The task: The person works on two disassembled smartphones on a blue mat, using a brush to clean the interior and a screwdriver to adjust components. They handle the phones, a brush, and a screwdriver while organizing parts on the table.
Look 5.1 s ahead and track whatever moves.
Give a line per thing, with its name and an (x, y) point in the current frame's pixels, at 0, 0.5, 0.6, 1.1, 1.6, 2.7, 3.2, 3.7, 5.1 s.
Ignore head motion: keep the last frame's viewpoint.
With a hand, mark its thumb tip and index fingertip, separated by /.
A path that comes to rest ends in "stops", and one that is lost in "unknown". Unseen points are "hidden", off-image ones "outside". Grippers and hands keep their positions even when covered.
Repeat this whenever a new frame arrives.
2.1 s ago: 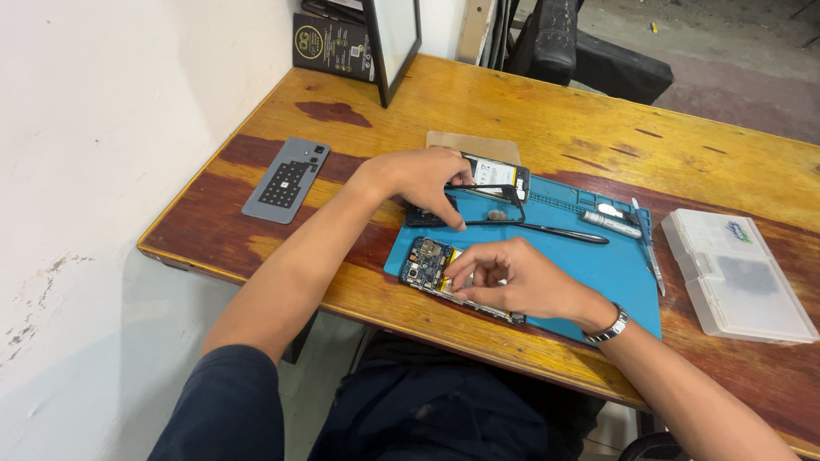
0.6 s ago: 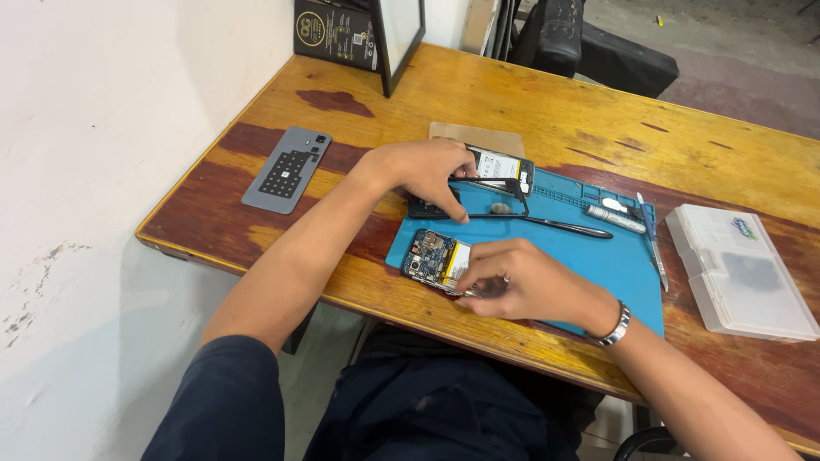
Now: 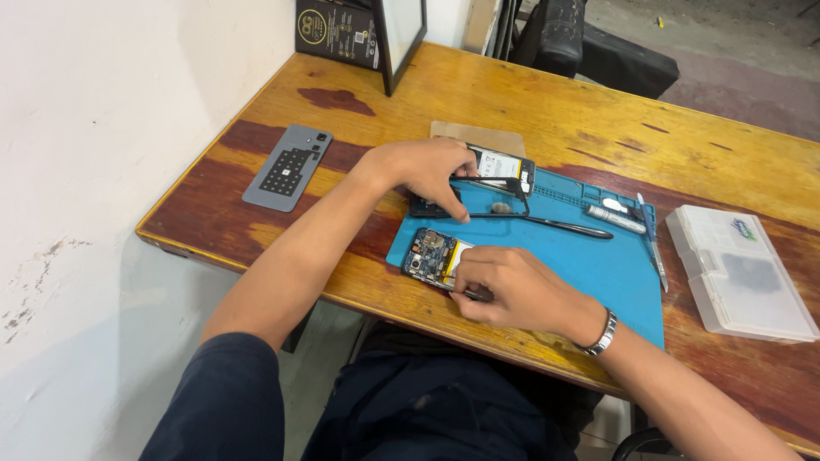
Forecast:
opened black smartphone with exposed battery: (459, 269) (459, 269) (459, 269) (459, 269) (459, 269) (476, 271) (467, 270) (470, 266) (488, 242)
black plastic phone midframe: (470, 197) (471, 197) (470, 197) (496, 217) (476, 270) (476, 273) (468, 271) (470, 267) hidden
left hand: (459, 222)/(464, 175) (458, 222)/(463, 175) (457, 222)/(462, 175) (469, 248)/(495, 186) (431, 311)/(452, 228) (432, 293)/(447, 228) (425, 299)/(440, 228) (430, 292)/(444, 232) (470, 252)/(477, 233)
right hand: (461, 303)/(467, 296) (462, 303)/(469, 298) (461, 304)/(472, 297) (494, 258)/(510, 165) (494, 321)/(502, 238) (495, 319)/(502, 245) (489, 319)/(499, 244) (497, 311)/(494, 256) (515, 270)/(510, 239)

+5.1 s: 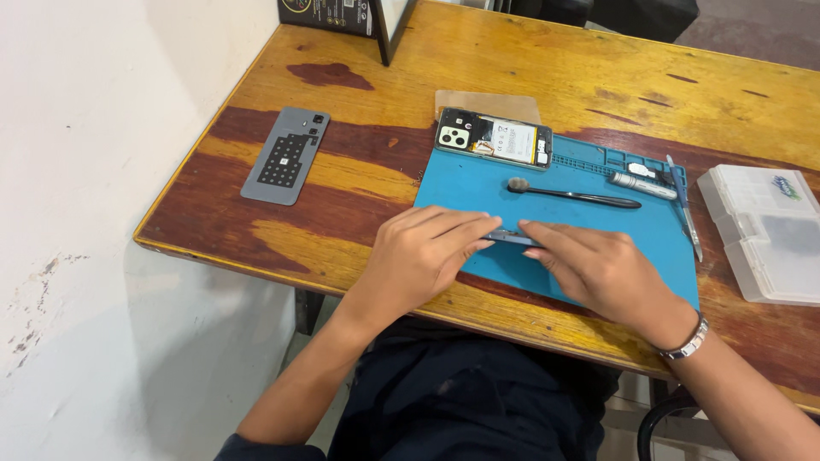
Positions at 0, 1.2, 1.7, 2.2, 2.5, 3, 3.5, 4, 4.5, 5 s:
opened black smartphone with exposed battery: (504, 238) (517, 239) (508, 241) (510, 254) (506, 255) (501, 232) (475, 259) (472, 264) (505, 266) (561, 255)
left hand: (483, 245)/(490, 224) (502, 241)/(495, 215) (454, 238)/(448, 223) (418, 255)/(457, 235) (433, 245)/(448, 233) (462, 238)/(431, 182) (468, 255)/(475, 218) (466, 265)/(475, 247) (510, 289)/(506, 269) (535, 268)/(526, 239)
right hand: (533, 259)/(527, 226) (550, 252)/(547, 229) (546, 268)/(540, 245) (568, 267)/(555, 238) (562, 271)/(561, 249) (559, 263)/(572, 226) (510, 298)/(508, 253) (514, 270)/(512, 247) (543, 280)/(546, 258) (613, 262)/(617, 235)

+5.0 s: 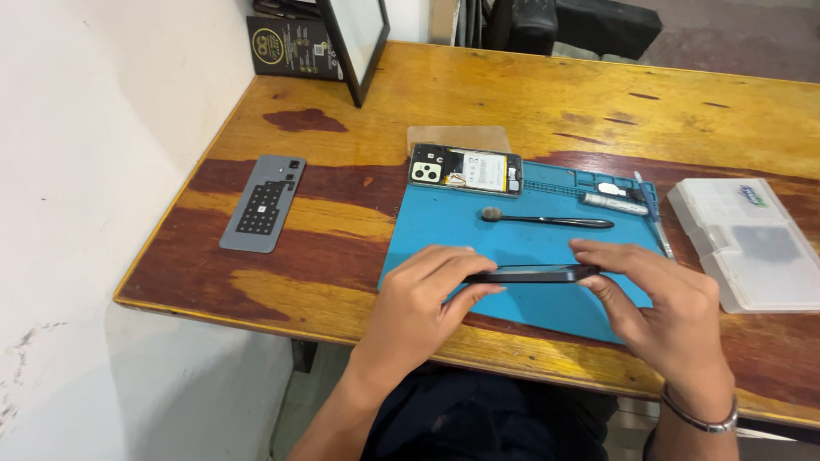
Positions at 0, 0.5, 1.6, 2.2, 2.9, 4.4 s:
opened black smartphone with exposed battery: (528, 273) (541, 296) (502, 269) (513, 284) (529, 279) (494, 307)
left hand: (502, 289)/(490, 261) (494, 294)/(488, 274) (482, 278)/(481, 252) (475, 288)/(467, 269) (474, 315)/(484, 305) (510, 320)/(461, 309)
right hand: (580, 275)/(581, 248) (586, 315)/(588, 282) (555, 295)/(523, 269) (559, 304)/(559, 278) (612, 286)/(596, 247) (564, 302)/(558, 293)

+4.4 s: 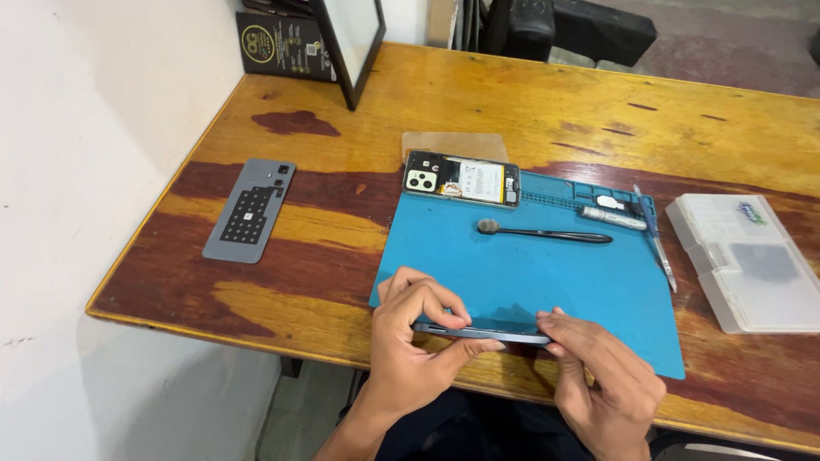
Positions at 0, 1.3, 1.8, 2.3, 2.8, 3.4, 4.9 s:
opened black smartphone with exposed battery: (484, 332) (464, 324) (465, 323) (489, 341) (483, 338) (483, 326) (451, 312)
left hand: (501, 346)/(450, 335) (449, 333)/(444, 321) (459, 331)/(447, 318) (441, 364)/(425, 359) (466, 377)/(457, 358) (470, 342)/(463, 337) (454, 294)/(477, 285)
right hand: (555, 325)/(549, 317) (480, 342)/(484, 319) (475, 328)/(482, 320) (544, 369)/(554, 339) (527, 379)/(536, 345) (506, 349)/(509, 331) (520, 330)/(509, 302)

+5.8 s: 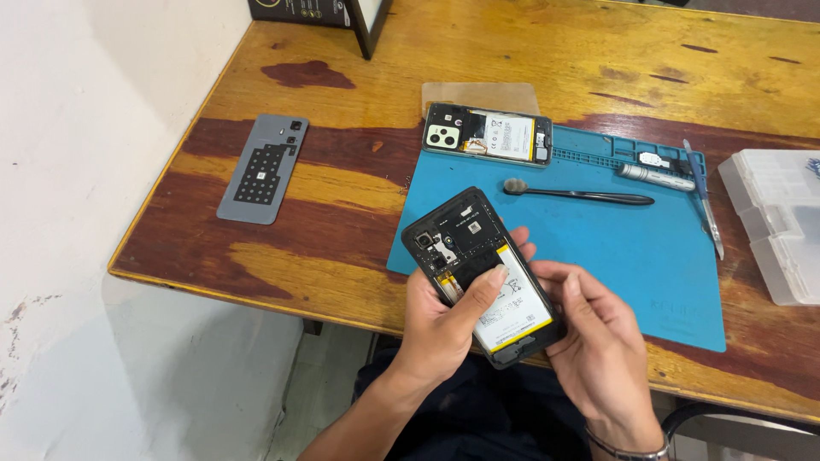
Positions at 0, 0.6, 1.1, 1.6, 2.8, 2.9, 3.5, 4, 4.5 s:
opened black smartphone with exposed battery: (483, 277) (471, 270) (537, 305) (577, 267) (533, 264) (541, 266) (516, 262) (508, 260) (506, 260)
black toothbrush-style cleaning brush: (578, 195) (578, 195) (578, 195) (578, 195) (578, 195) (569, 194) (643, 171) (625, 177) (624, 177)
left hand: (501, 272)/(503, 230) (499, 264)/(502, 229) (506, 277)/(533, 267) (464, 162)/(454, 122) (487, 282)/(501, 209) (491, 309)/(518, 225) (468, 294)/(522, 221) (476, 301)/(475, 229) (465, 294)/(492, 217)
right hand: (574, 280)/(536, 270) (540, 289)/(518, 281) (580, 261)/(555, 278) (565, 224)/(577, 245) (611, 185)/(615, 159) (575, 211)/(572, 186) (628, 191)/(612, 157) (611, 194)/(592, 164) (610, 193)/(590, 164)

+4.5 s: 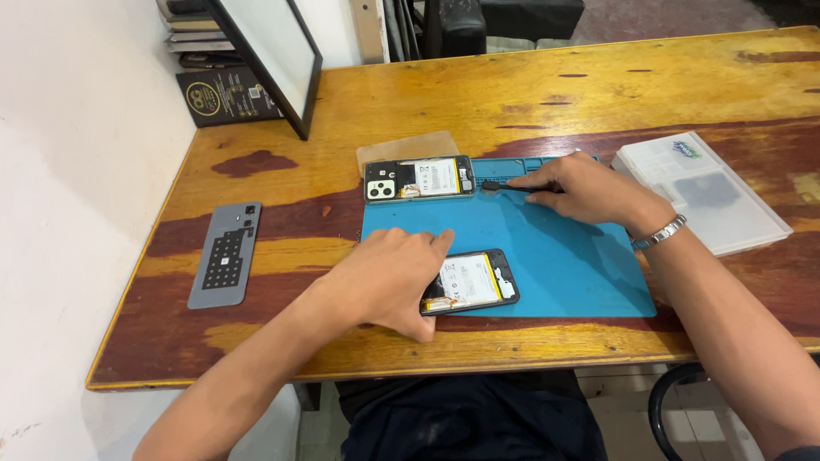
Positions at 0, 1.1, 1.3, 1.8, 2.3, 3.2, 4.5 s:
opened black smartphone with exposed battery: (452, 283) (436, 236) (435, 235) (438, 191) (444, 191) (441, 182) (449, 223)
black toothbrush-style cleaning brush: (536, 188) (508, 201) (505, 203) (511, 193) (517, 194) (524, 187) (490, 211)
left hand: (423, 324)/(432, 248) (407, 259)/(408, 225) (411, 249)/(411, 216) (397, 187)/(396, 160) (412, 200)/(397, 151) (423, 212)/(425, 179) (421, 223)/(430, 208)
right hand: (531, 203)/(509, 183) (482, 232)/(517, 228) (483, 243)/(511, 228) (486, 205)/(488, 190) (493, 183)/(485, 188) (492, 196)/(481, 179) (476, 219)/(486, 198)

